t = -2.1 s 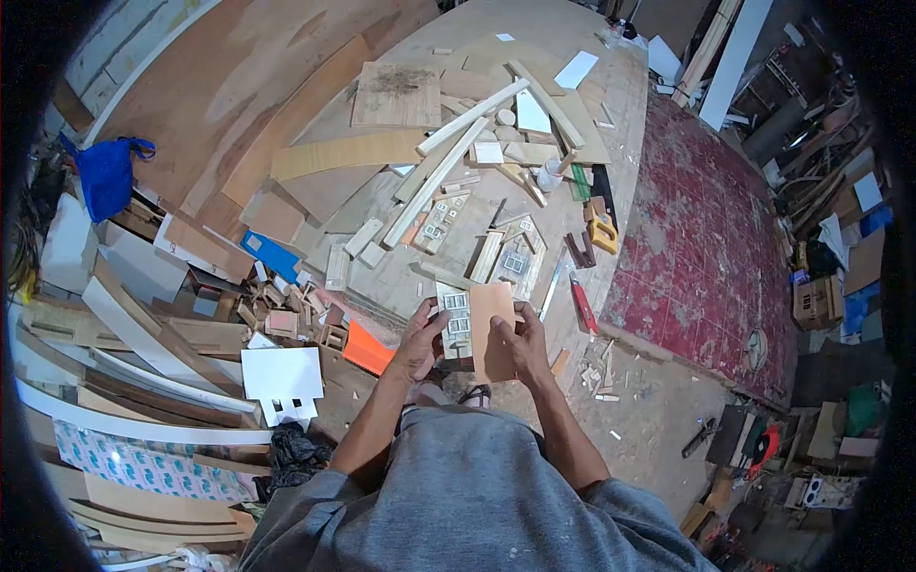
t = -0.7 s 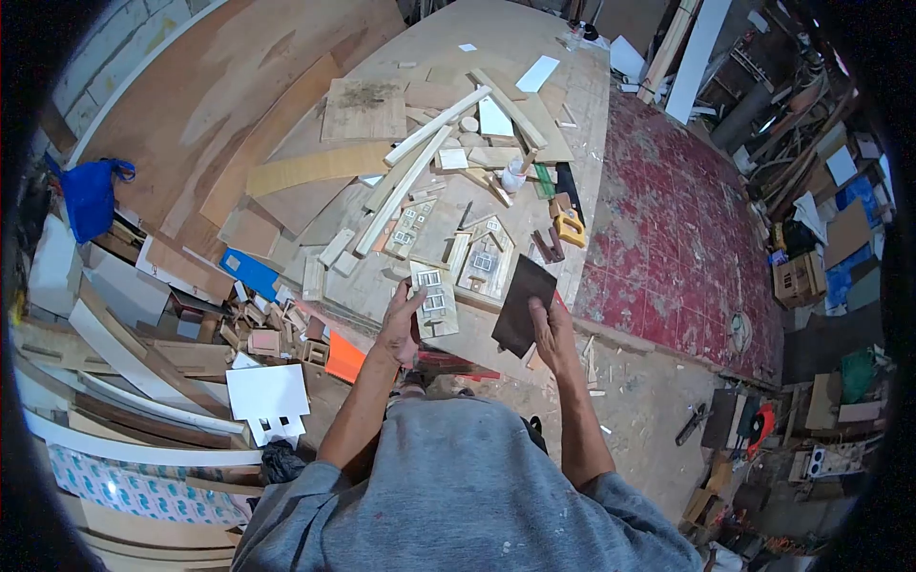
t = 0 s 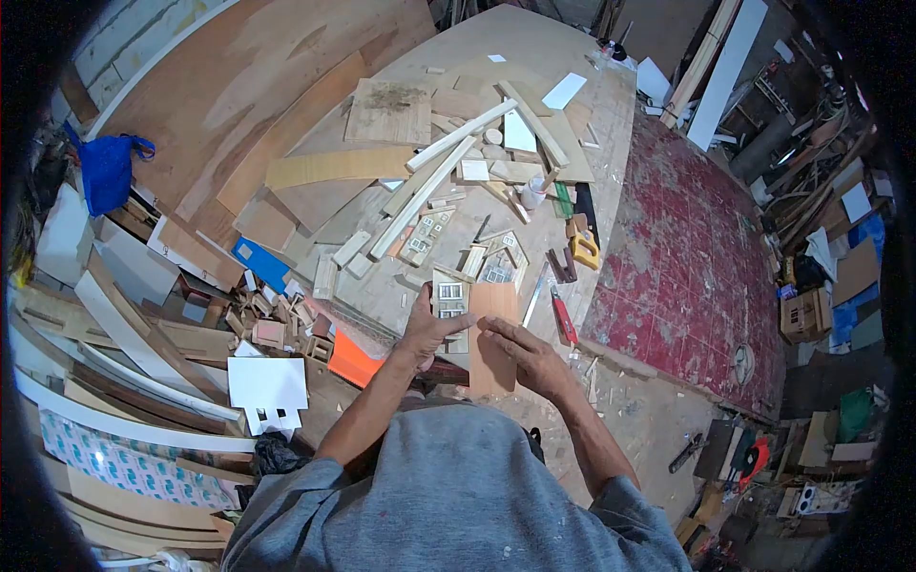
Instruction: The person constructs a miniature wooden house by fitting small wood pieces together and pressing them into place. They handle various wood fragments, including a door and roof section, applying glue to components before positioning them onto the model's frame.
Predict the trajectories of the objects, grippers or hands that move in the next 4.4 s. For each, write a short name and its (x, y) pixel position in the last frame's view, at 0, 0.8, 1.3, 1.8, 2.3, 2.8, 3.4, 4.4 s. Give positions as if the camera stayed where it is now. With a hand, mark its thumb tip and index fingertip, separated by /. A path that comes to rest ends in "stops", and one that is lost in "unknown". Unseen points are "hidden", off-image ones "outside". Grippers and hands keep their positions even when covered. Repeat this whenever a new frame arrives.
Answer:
small wooden wall panel with white windows: (451, 309) (457, 313) (444, 316) (351, 324) (303, 312) (280, 291) (359, 220) (459, 257)
short orange veneer rectangle: (492, 336) (495, 335) (483, 335) (471, 277) (450, 175) stops
long yellow veneer strip: (339, 167) (339, 167) (339, 167) (339, 167) (324, 164) (302, 136) (425, 229) (531, 297)
left hand: (474, 317)/(455, 285) (464, 304)/(463, 285) (447, 305)/(446, 288) (348, 309)/(345, 307) (293, 304)/(291, 300) (272, 290)/(275, 285) (331, 207)/(357, 204) (465, 247)/(457, 228)
right hand: (511, 359)/(488, 334) (502, 316)/(501, 302) (486, 316)/(486, 304) (467, 259)/(471, 245) (335, 176)/(329, 146) (313, 151)/(315, 114) (425, 246)/(448, 216) (529, 324)/(564, 293)

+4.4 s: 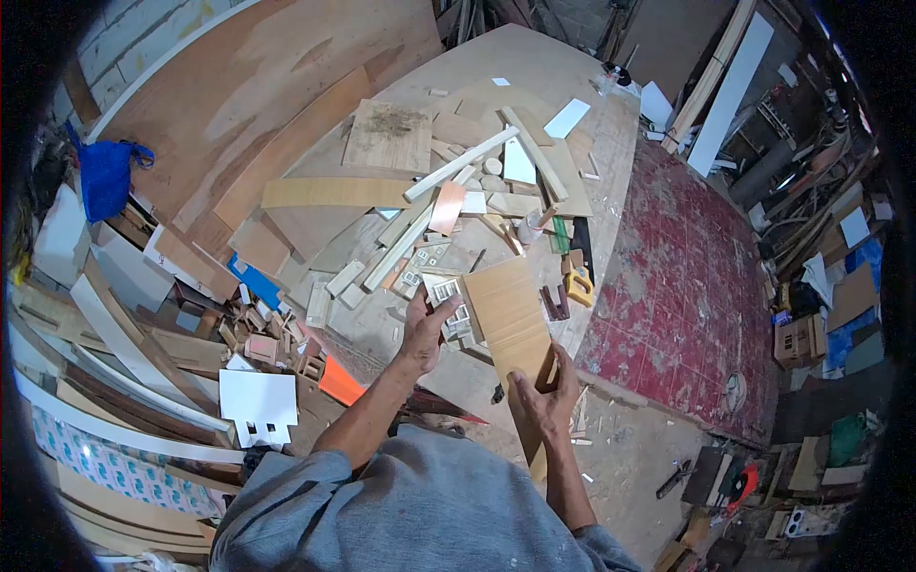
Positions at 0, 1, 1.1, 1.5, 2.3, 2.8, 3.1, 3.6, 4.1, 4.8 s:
small wooden wall panel with white windows: (451, 307) (448, 313) (447, 312) (446, 313) (449, 311) (490, 324) (535, 368) (532, 401) (490, 337) (458, 341)
long yellow veneer strip: (521, 347) (512, 353) (511, 353) (509, 352) (510, 357) (541, 360) (574, 411) (551, 443) (540, 408) (520, 383)
left hand: (457, 299)/(450, 277) (462, 301)/(452, 281) (462, 302)/(451, 283) (459, 302)/(450, 284) (470, 303)/(458, 282) (516, 331)/(508, 298) (548, 392)/(550, 359) (543, 423)/(551, 395) (514, 345)/(509, 313) (478, 330)/(460, 309)
right hand: (517, 375)/(554, 344) (505, 374)/(544, 348) (504, 373)/(542, 348) (503, 373)/(543, 348) (504, 374)/(547, 348) (547, 355)/(606, 313) (577, 393)/(595, 366) (568, 426)/(579, 413) (568, 370)/(610, 333) (492, 382)/(535, 350)

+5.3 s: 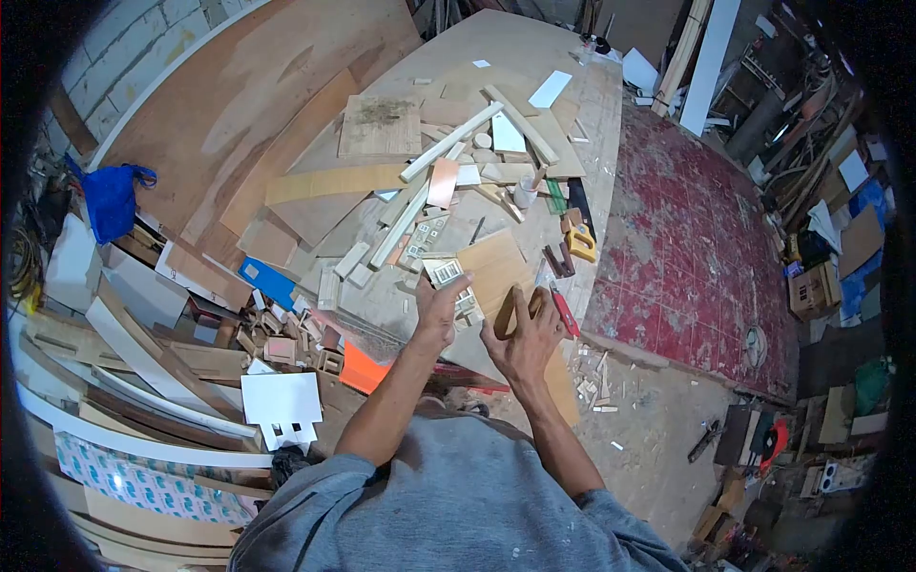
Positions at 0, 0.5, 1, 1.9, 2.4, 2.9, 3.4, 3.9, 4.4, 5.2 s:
small wooden wall panel with white windows: (451, 287) (440, 296) (439, 277) (449, 266) (443, 267) (422, 311) (366, 336) (398, 334) (429, 345) (449, 267)
long yellow veneer strip: (518, 317) (511, 330) (514, 321) (519, 315) (514, 315) (517, 331) (412, 162) (387, 158) stops
left hand: (471, 276)/(457, 261) (453, 281)/(442, 271) (444, 261)/(437, 251) (458, 250)/(451, 240) (455, 251)/(448, 244) (419, 288)/(424, 290) (356, 319)/(357, 313) (397, 320)/(396, 312) (432, 333)/(431, 323) (445, 254)/(439, 241)
right hand: (490, 325)/(519, 287) (472, 327)/(494, 290) (466, 308)/(488, 272) (474, 294)/(496, 259) (467, 298)/(492, 261) (480, 315)/(509, 278) (394, 95)/(434, 90) (260, 178)/(260, 201) (316, 222)/(323, 215) (509, 291)/(507, 300)

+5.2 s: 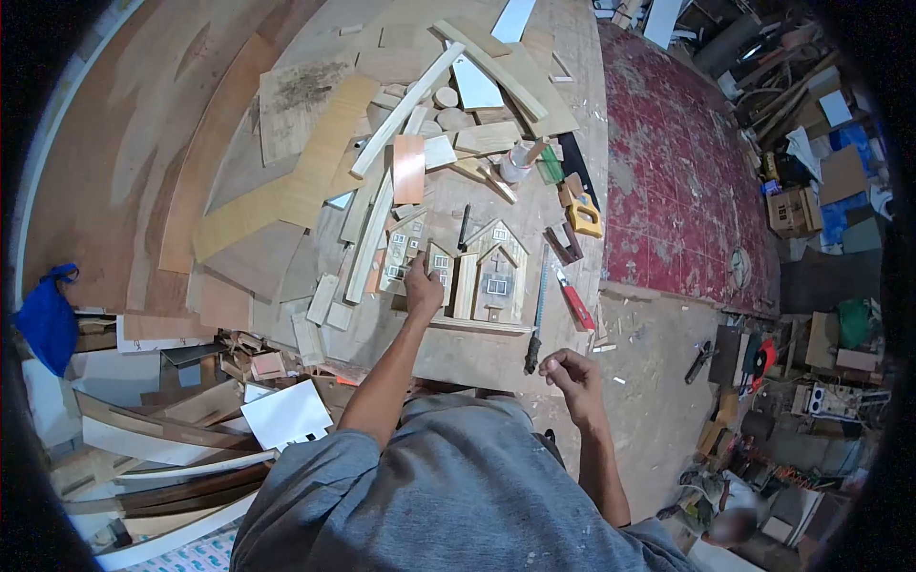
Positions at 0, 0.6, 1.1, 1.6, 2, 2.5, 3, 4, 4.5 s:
narrow wooden base strip: (465, 325) (465, 325) (465, 325) (465, 325) (465, 325) (465, 325) (457, 329) (469, 353) (469, 353)
left hand: (435, 271)/(422, 253) (434, 275)/(427, 260) (460, 281)/(426, 259) (471, 286)/(427, 258) (455, 289)/(419, 266) (447, 331)/(441, 336) (433, 322)/(427, 327) (468, 310)/(467, 319) (471, 312)/(454, 324)
right hand: (546, 363)/(542, 368) (523, 363)/(524, 367) (521, 368)/(523, 372) (531, 375)/(532, 377) (544, 346)/(541, 350) (528, 284)/(535, 268) (522, 253)/(527, 240) (509, 232)/(510, 226) (517, 244)/(519, 232)

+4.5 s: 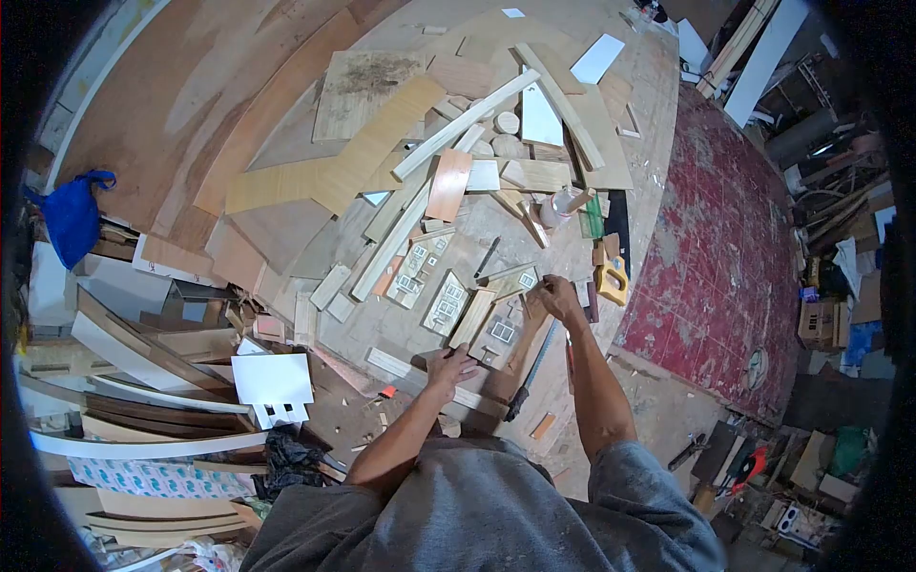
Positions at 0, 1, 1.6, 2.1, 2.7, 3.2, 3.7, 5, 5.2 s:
gabled wooden house model with striped back: (499, 322) (530, 354) (514, 356) (513, 347) (510, 344) (404, 341) (339, 376) (312, 379) (305, 380)
small orange-brown wood block: (611, 246) (611, 246) (611, 246) (611, 246) (611, 246) (611, 246) (606, 250) (490, 295) (490, 295)
left hand: (468, 345)/(450, 350) (492, 315)/(507, 290) (502, 316)/(503, 310) (496, 326)/(485, 308) (487, 323)/(490, 312) (369, 344)/(371, 322) (303, 393)/(305, 372) (285, 395)/(283, 373) (280, 393)/(278, 375)
right hand: (536, 290)/(542, 279) (576, 415)/(570, 395) (511, 417)/(505, 403) (513, 404)/(506, 389) (546, 432)/(559, 429) (554, 417)/(568, 415) (599, 257)/(608, 253) (484, 231)/(484, 223) (457, 239)/(453, 228)

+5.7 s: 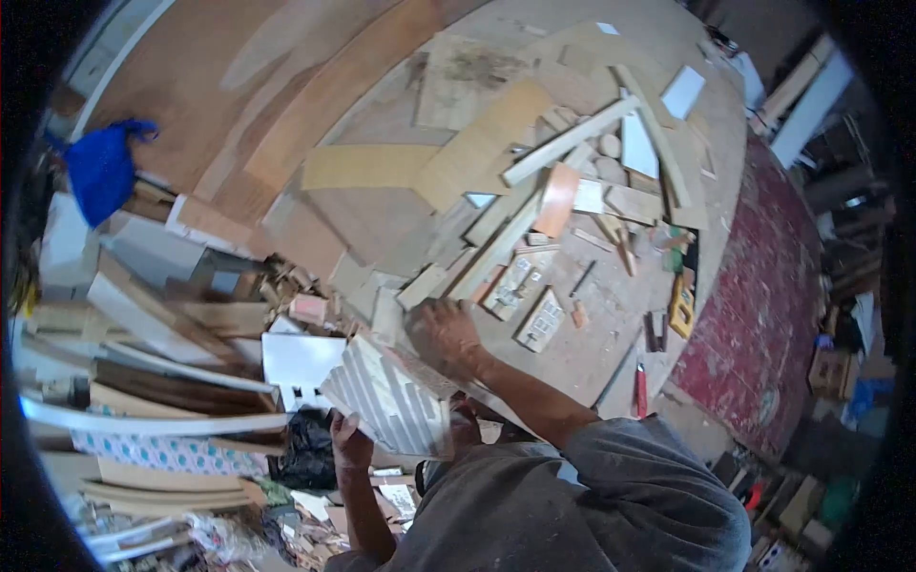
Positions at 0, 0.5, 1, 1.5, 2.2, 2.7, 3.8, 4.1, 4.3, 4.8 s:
gabled wooden house model with striped back: (386, 399) (417, 379) (434, 367) (436, 374) (466, 381) (477, 369) (518, 376) (570, 375) (600, 367) (604, 353)
white square wood block: (587, 196) (587, 196) (585, 197) (587, 330) (577, 329) (570, 328) hidden hidden hidden hidden
small orange-brown wood block: (578, 313) (578, 313) (578, 313) (581, 306) (584, 295) hidden (620, 271) stops
small pale wood block: (428, 312) (546, 305) hidden hidden hidden hidden (592, 264) stops
left hand: (355, 420)/(352, 394) (377, 391)/(375, 365) (395, 374)/(391, 349) (395, 381)/(392, 357) (430, 383)/(429, 359) (440, 372)/(437, 345) (482, 372)/(478, 346) (546, 363)/(544, 340) (590, 352)/(581, 336) (600, 336)/(582, 318)
right hand: (429, 335)/(427, 308) (534, 319)/(548, 299) (580, 214)/(591, 177) (590, 341)/(595, 318) (587, 326)/(596, 301) (589, 302)/(589, 290) (588, 311)/(592, 319) (619, 350)/(610, 345) (628, 363)/(626, 351) (623, 351)/(625, 337)

